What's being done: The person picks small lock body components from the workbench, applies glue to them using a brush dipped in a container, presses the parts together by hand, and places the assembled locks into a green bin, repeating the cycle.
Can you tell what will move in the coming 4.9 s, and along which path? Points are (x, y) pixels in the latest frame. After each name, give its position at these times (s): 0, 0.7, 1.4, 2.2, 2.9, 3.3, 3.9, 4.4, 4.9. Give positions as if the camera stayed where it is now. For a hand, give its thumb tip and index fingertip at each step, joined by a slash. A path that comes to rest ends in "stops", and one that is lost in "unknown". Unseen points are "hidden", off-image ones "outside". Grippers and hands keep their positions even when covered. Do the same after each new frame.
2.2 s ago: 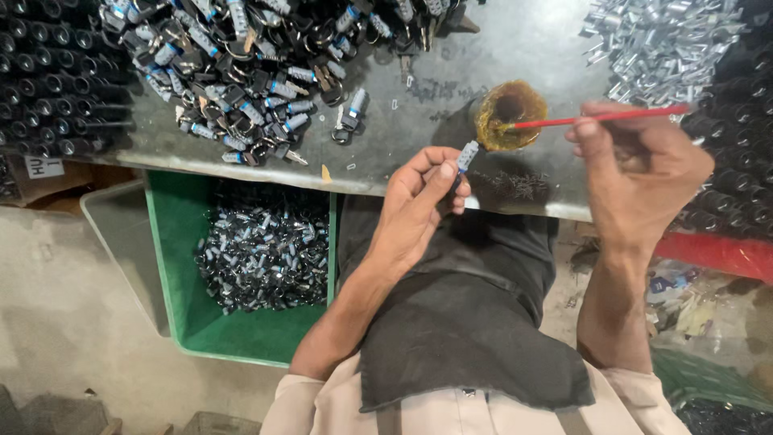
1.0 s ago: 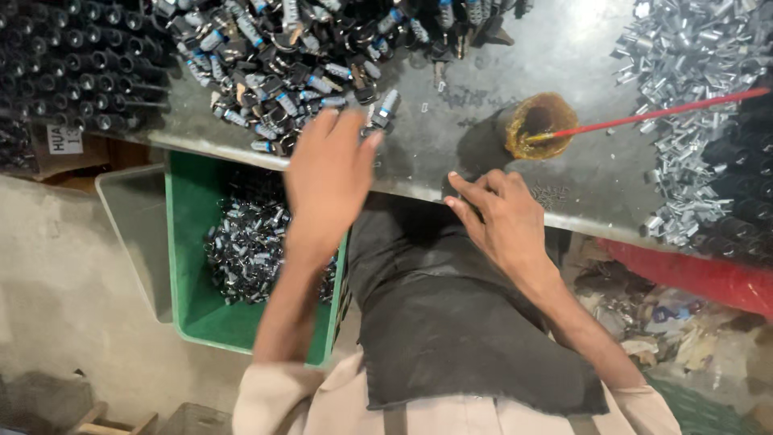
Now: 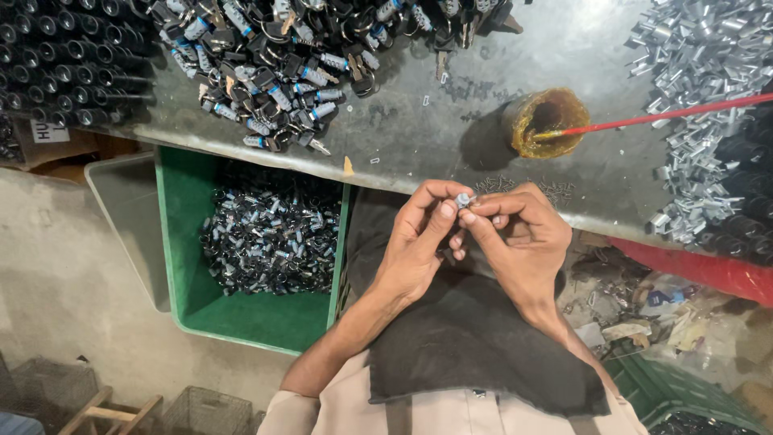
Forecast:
red-handled brush: (658, 116) (638, 135) (656, 182) (626, 162) (626, 162) (626, 162) (626, 162) (626, 162) (650, 190)
lock cylinder with keys: (463, 202) (495, 156) (504, 157) hidden hidden hidden hidden hidden hidden
lock cylinder with keys: hidden hidden hidden hidden (398, 104) (463, 201) (474, 203) (484, 191) (506, 154)
left hand: (448, 207)/(461, 201) (475, 161)/(489, 156) (478, 165)/(494, 161) (378, 81)/(340, 71) (407, 117)/(396, 104) (447, 201)/(468, 194) (460, 204)/(475, 202) (465, 205)/(477, 190) (483, 159)/(498, 157)
right hand: (470, 217)/(481, 210) (621, 141)/(631, 129) (647, 176)/(651, 174) (460, 209)/(472, 172) (477, 223)/(486, 221) (477, 216)/(487, 209) (482, 217)/(494, 210) (584, 191)/(611, 157) (655, 193)/(652, 189)

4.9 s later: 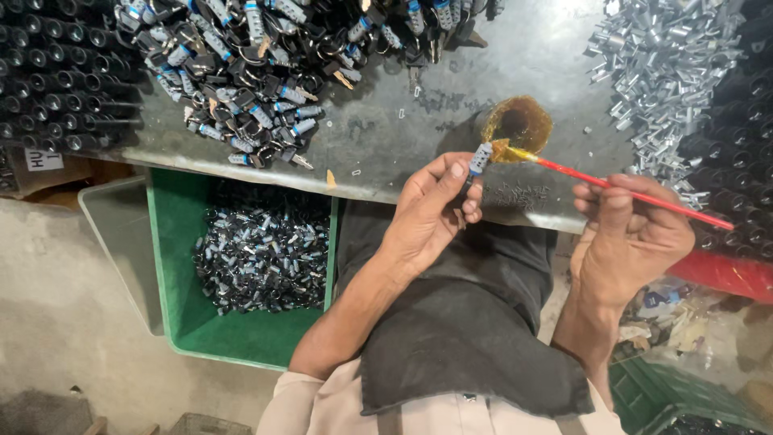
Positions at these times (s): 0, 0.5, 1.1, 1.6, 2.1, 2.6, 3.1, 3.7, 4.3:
red-handled brush: (616, 188) (619, 125) (619, 125) (619, 125) (619, 125) (619, 125) (619, 125) (619, 160) (596, 157)
lock cylinder with keys: (479, 161) (448, 279) hidden hidden hidden hidden hidden hidden hidden
lock cylinder with keys: hidden hidden (381, 129) (422, 203) (431, 193) (434, 204) (447, 209) (475, 156) (409, 264)
left hand: (457, 166)/(473, 164) (443, 286)/(450, 266) (380, 140)/(374, 123) (437, 208)/(444, 214) (443, 198)/(432, 199) (428, 207)/(448, 187) (435, 213)/(452, 203) (457, 164)/(471, 158) (410, 267)/(419, 253)
right hand: (622, 191)/(621, 187) (558, 194)/(557, 188) (434, 219)/(436, 190) (464, 226)/(474, 219) (451, 218)/(454, 213) (457, 217)/(466, 212) (453, 222)/(468, 211) (605, 156)/(607, 155) (486, 226)/(500, 179)

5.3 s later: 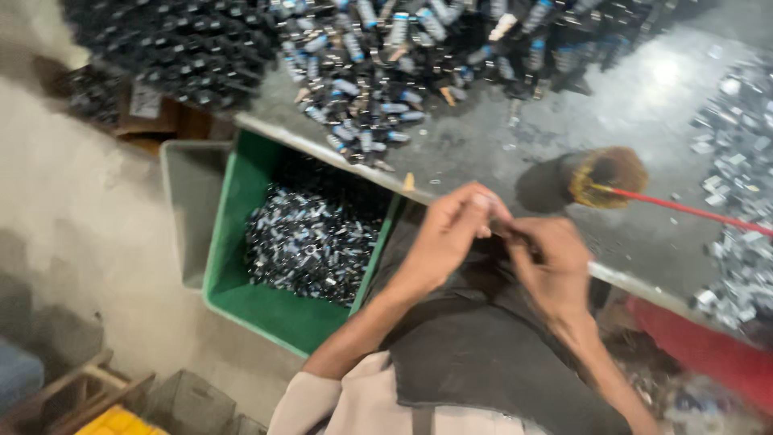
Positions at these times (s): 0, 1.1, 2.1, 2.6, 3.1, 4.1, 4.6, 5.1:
lock cylinder with keys: (493, 222) (535, 249) (530, 213) hidden hidden hidden hidden hidden
lock cylinder with keys: hidden hidden hidden hidden hidden (493, 213) (516, 243) (515, 248)
left hand: (486, 195)/(503, 212) (521, 251)/(536, 245) (509, 205)/(535, 201) (384, 157)/(361, 134) (479, 130)/(471, 113) (483, 212)/(509, 198) (500, 251)/(511, 241) (502, 250)/(512, 242)
right hand: (511, 236)/(513, 222) (572, 258)/(605, 226) (655, 235)/(652, 228) (513, 238)/(518, 217) (506, 247)/(510, 227) (526, 261)/(538, 256) (519, 258)/(532, 252) (522, 263)/(535, 255)

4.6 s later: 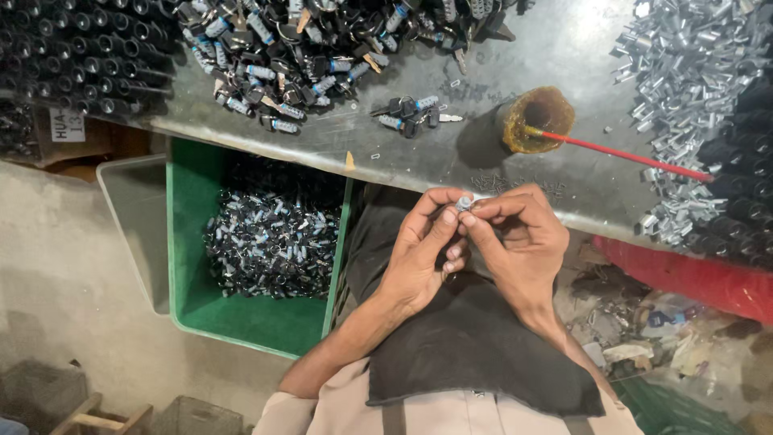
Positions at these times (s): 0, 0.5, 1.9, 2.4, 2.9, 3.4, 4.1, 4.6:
lock cylinder with keys: (464, 204) (464, 209) (383, 243) (359, 200) (430, 203) (441, 202) (458, 201) (462, 199)
left hand: (450, 214)/(460, 203) (452, 213)/(461, 204) (375, 231)/(391, 205) (374, 211)/(377, 174) (464, 203)/(465, 204) (476, 168)/(459, 143) (451, 211)/(462, 196) (454, 205)/(458, 198)
right hand: (470, 218)/(480, 209) (473, 223)/(483, 212) (561, 205)/(564, 185) (460, 212)/(466, 180) (472, 214)/(479, 206) (480, 191)/(486, 183) (477, 218)/(489, 211) (474, 217)/(487, 211)

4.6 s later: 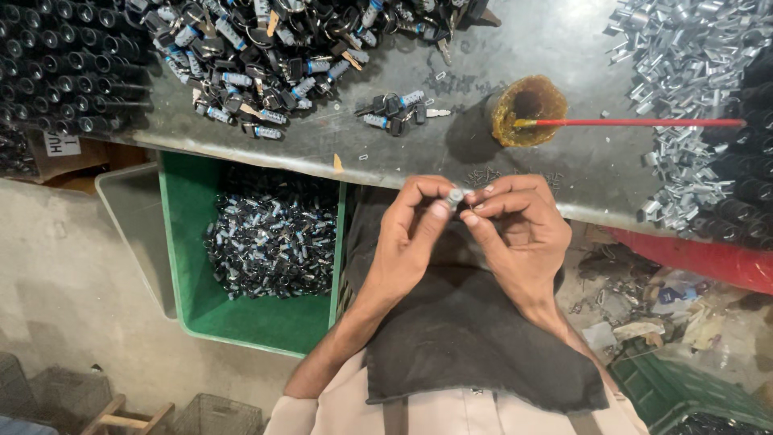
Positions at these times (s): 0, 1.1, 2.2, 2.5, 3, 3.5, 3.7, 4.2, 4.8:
red-handled brush: (630, 122) (630, 122) (647, 166) (633, 107) (633, 107) (633, 107) (633, 107) (633, 107) (639, 163)
lock cylinder with keys: (454, 198) (458, 211) (484, 156) (358, 254) hidden hidden hidden hidden hidden
lock cylinder with keys: (409, 99) (409, 99) (409, 99) (409, 99) (432, 150) (454, 201) (462, 201) (474, 187) (490, 148)
left hand: (445, 205)/(450, 196) (438, 202)/(456, 204) (459, 163)/(475, 161) (365, 249)/(374, 244) (409, 103)/(403, 86) (447, 213)/(453, 197) (455, 213)/(459, 198) (454, 203)/(463, 184) (465, 158)/(482, 153)
right hand: (467, 215)/(480, 210) (473, 220)/(482, 213) (647, 162)/(643, 154) (476, 202)/(486, 160) (435, 205)/(450, 158) (473, 212)/(485, 205) (472, 211)/(483, 204) (583, 144)/(626, 110) (635, 163)/(637, 158)

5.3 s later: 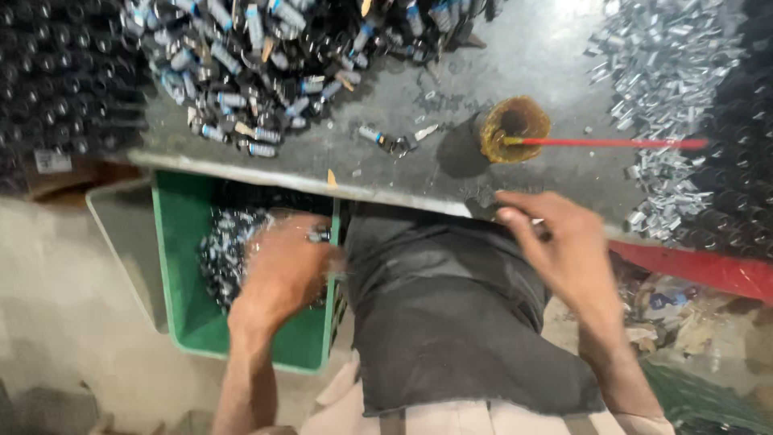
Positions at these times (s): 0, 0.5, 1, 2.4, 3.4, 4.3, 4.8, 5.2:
red-handled brush: (605, 143) (605, 143) (605, 143) (605, 143) (616, 152) (597, 166) stops
lock cylinder with keys: (372, 135) (379, 149) (368, 154) (447, 196) (479, 157) hidden hidden hidden
lock cylinder with keys: hidden hidden hidden hidden hidden hidden (368, 128) (436, 204)
left hand: (334, 259)/(346, 247) (358, 148)/(360, 134) (366, 160)/(361, 148) (439, 205)/(449, 187) (459, 163)/(473, 159) (286, 237)/(280, 224) (364, 126)/(357, 119) (425, 205)/(442, 196)
right hand: (506, 211)/(504, 192) (455, 225)/(450, 198) (459, 223)/(451, 199) (453, 211)/(464, 204) (617, 154)/(623, 147) (440, 212)/(435, 186) (445, 221)/(450, 215) (469, 215)/(476, 207)

